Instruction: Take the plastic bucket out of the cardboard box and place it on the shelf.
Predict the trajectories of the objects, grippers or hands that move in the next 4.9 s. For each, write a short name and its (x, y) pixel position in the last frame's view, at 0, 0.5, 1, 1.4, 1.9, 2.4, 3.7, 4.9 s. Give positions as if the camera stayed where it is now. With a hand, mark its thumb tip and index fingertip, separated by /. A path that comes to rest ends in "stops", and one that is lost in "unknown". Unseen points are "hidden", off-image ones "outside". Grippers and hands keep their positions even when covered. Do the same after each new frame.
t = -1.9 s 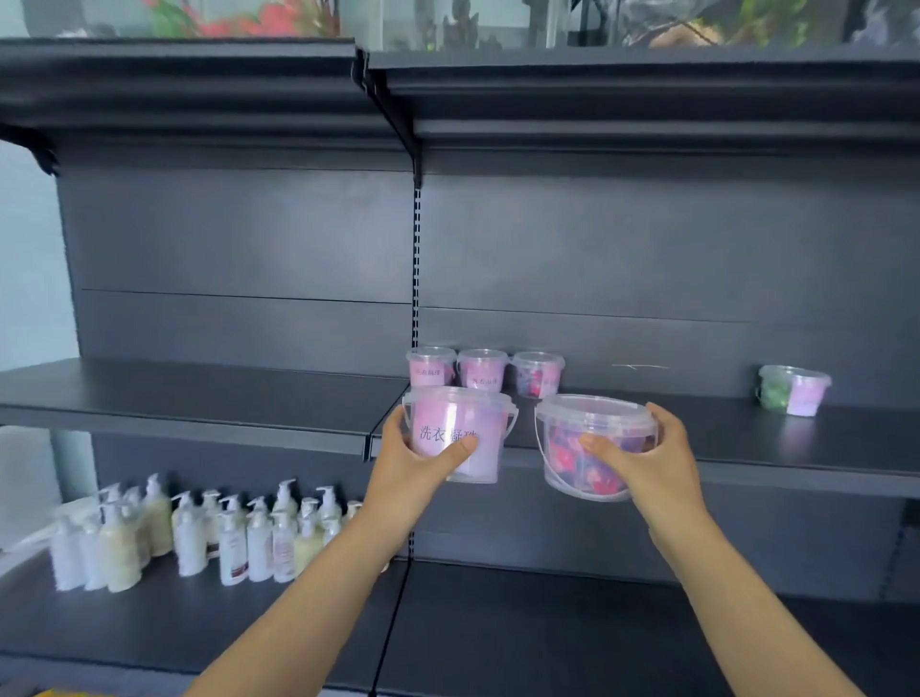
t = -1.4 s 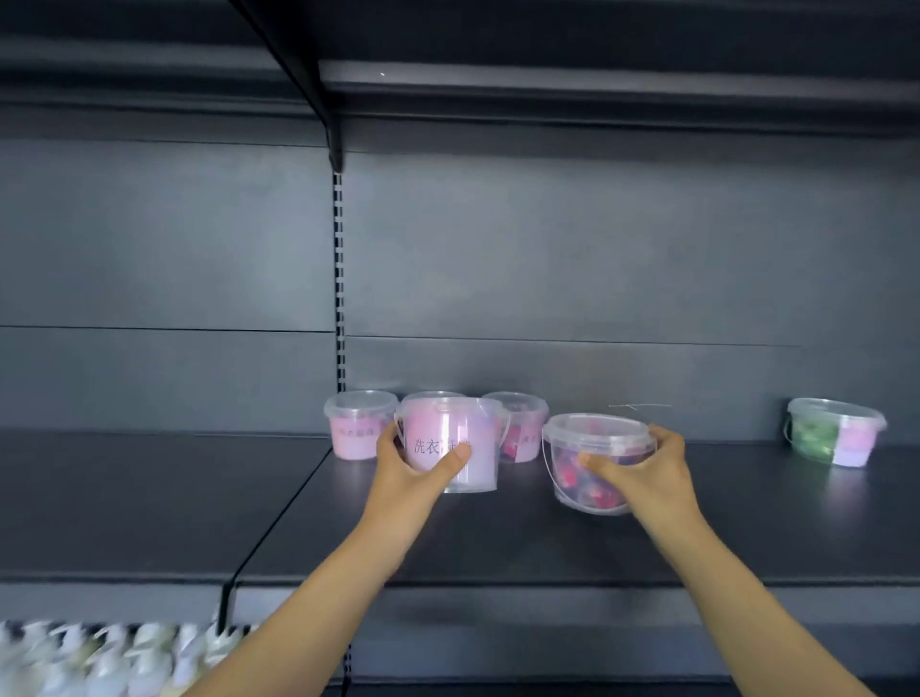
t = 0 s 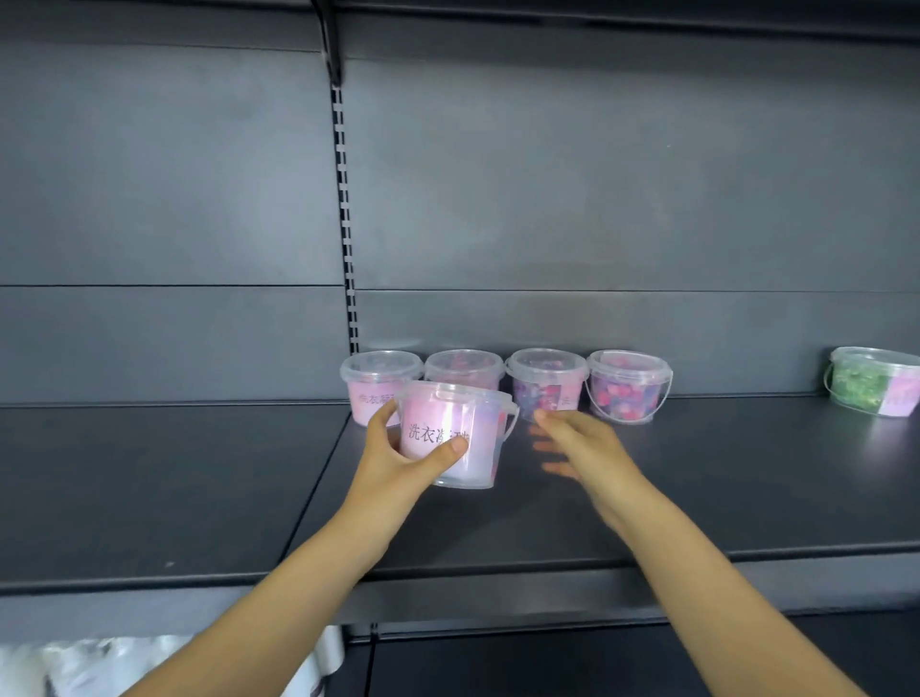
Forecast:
clear bucket of pink and blue pods: (454, 434) (394, 441) (393, 428) (392, 434) (384, 435) stops
left hand: (467, 442)/(406, 393) (382, 454)/(362, 419) (349, 456)/(343, 443) (349, 456)/(348, 421) outside outside outside outside
right hand: (534, 416)/(528, 422) (396, 422)/(407, 411) (408, 430)/(434, 414) (500, 511)/(521, 440) outside unknown

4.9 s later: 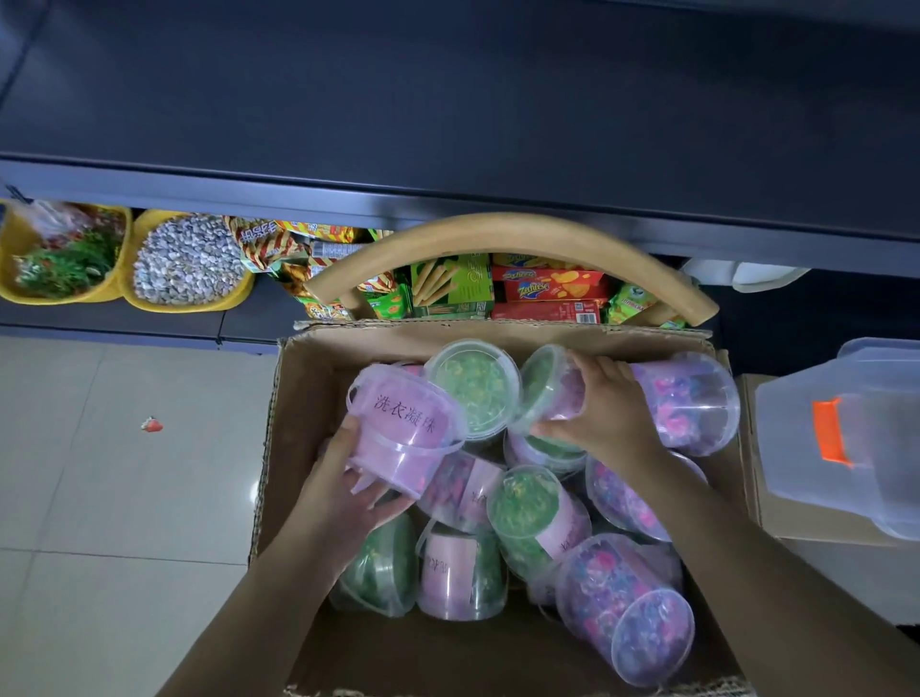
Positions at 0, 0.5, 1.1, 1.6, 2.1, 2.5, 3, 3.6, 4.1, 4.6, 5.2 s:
clear bucket of pink and blue pods: (404, 428) (394, 416) (316, 366) hidden hidden hidden hidden hidden hidden hidden hidden
clear bucket of green pods: (553, 388) (551, 423) (613, 380) hidden hidden hidden hidden hidden hidden hidden hidden
left hand: (370, 414)/(387, 418) (360, 420)/(394, 409) (166, 383)/(329, 340) unknown
right hand: (529, 427)/(571, 347) (522, 441)/(581, 363) (621, 374)/(692, 318) unknown

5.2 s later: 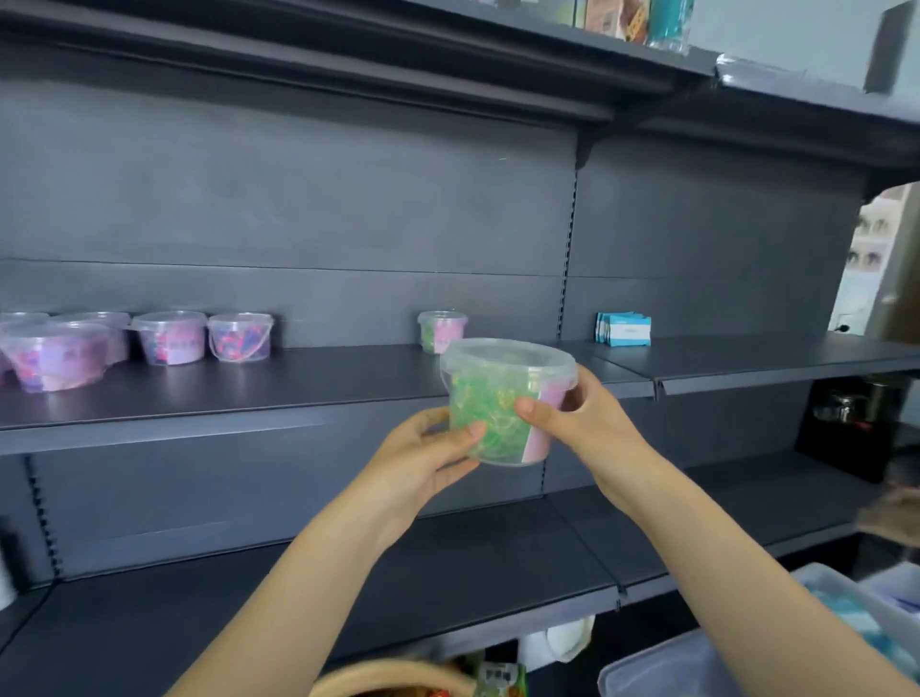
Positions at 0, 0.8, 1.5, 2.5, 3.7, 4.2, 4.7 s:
clear bucket of green pods: (507, 401) (525, 341) (493, 333) (489, 334) (489, 334) hidden hidden
left hand: (480, 424)/(477, 411) (515, 352)/(505, 349) (484, 338)/(480, 344) (468, 356)/(456, 350) outside outside outside
right hand: (510, 404)/(525, 362) (528, 339)/(536, 323) (494, 335)/(499, 326) (520, 354)/(518, 338) (498, 692)/(495, 633) outside outside

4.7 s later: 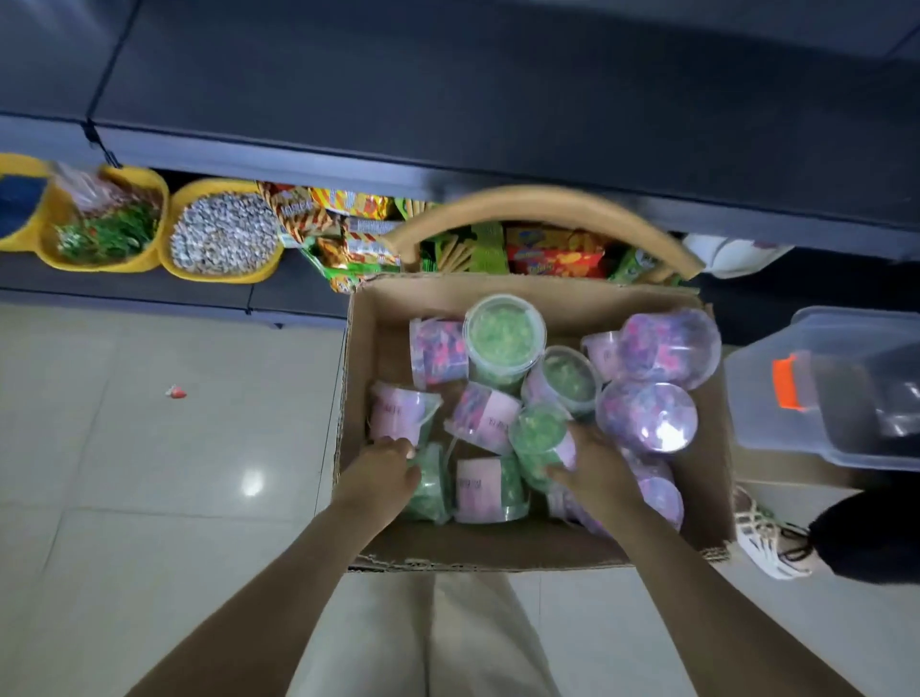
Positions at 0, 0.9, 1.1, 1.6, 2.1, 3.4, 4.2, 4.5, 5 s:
clear bucket of green pods with pink label: (402, 415) (403, 411) (403, 409) (403, 410) (417, 411) (427, 371) hidden hidden hidden
clear bucket of green pods: (542, 443) (553, 437) (544, 431) (534, 429) (540, 439) (580, 387) hidden hidden hidden
left hand: (411, 458)/(410, 451) (408, 441)/(394, 425) (405, 428)/(389, 412) (411, 415)/(379, 399) (436, 412)/(388, 393) (445, 373)/(436, 370) unknown
right hand: (542, 465)/(563, 420) (531, 431)/(577, 382) (539, 416)/(583, 389) (528, 432)/(547, 370) (527, 461)/(546, 394) (607, 388)/(588, 379) unknown

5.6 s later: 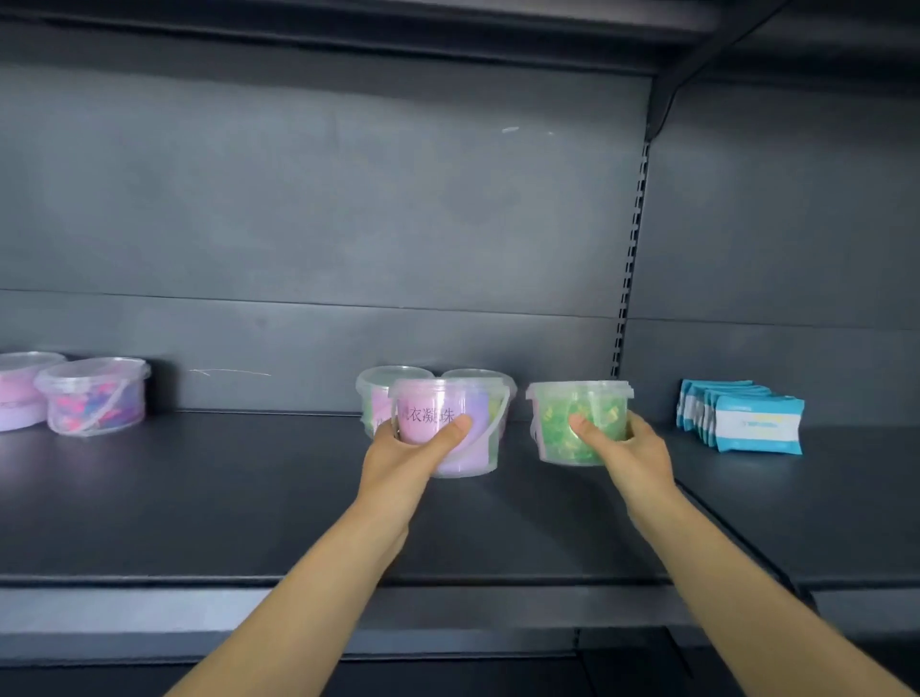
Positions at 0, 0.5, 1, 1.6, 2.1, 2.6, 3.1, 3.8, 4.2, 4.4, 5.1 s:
clear bucket of green pods with pink label: (448, 425) (450, 416) (355, 387) (282, 397) (309, 398) stops
clear bucket of green pods: (579, 421) (554, 408) stops
left hand: (470, 417)/(434, 410) (465, 417)/(431, 403) (374, 393)/(333, 380) (306, 394)/(268, 393) (334, 412)/(281, 406) (274, 438)/(261, 436) (55, 449)/(66, 429) unknown
right hand: (571, 414)/(595, 411) (536, 419)/(574, 406) (520, 440)/(539, 438) (349, 470)/(377, 456) (350, 470)/(377, 463) (359, 473)/(382, 468) (313, 503)/(358, 475) unknown

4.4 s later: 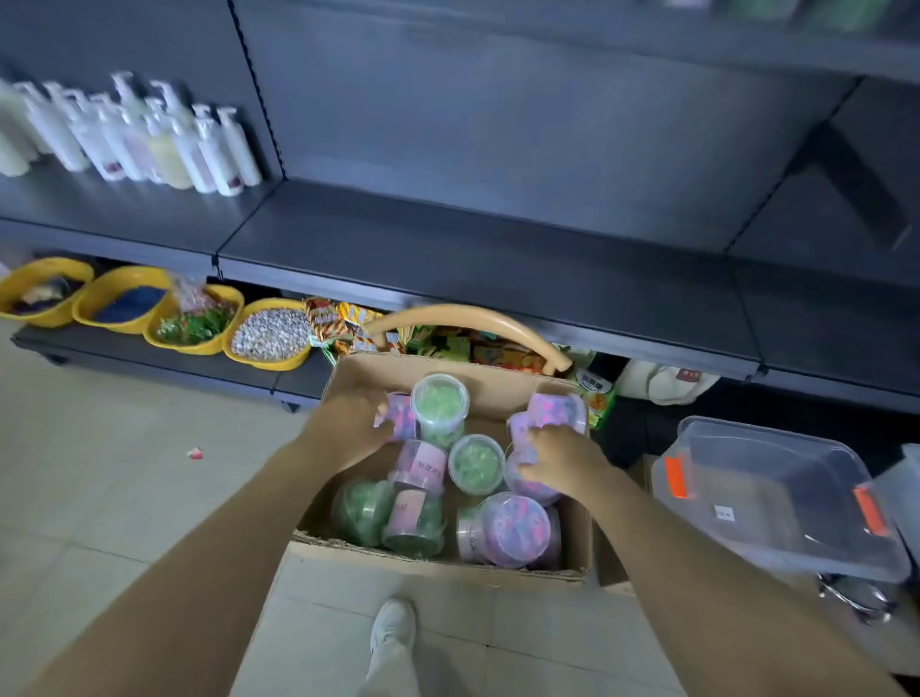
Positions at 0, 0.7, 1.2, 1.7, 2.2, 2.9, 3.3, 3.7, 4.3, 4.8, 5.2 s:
clear bucket of pink and blue pods: (513, 529) (505, 521) (499, 525) (494, 453) (493, 433) (496, 427) (476, 384) (446, 324) (189, 119) outside outside
clear bucket of green pods: (440, 404) (440, 404) (440, 404) (440, 404) (440, 399) (423, 421) (399, 420) (330, 369) (19, 186) outside outside
left hand: (387, 416)/(383, 411) (397, 493)/(395, 500) (411, 484)/(413, 488) (447, 436)/(413, 404) (456, 426)/(419, 383) (428, 412)/(414, 406) (379, 402)/(393, 402) (298, 353)/(315, 335) outside outside outside
right hand: (515, 463)/(530, 449) (481, 522)/(517, 497) (494, 505)/(525, 519) (517, 458)/(511, 463) (515, 436)/(507, 449) (512, 429)/(510, 444) (490, 396)/(486, 400) (455, 344)/(466, 334) (219, 161)/(266, 136) outside outside

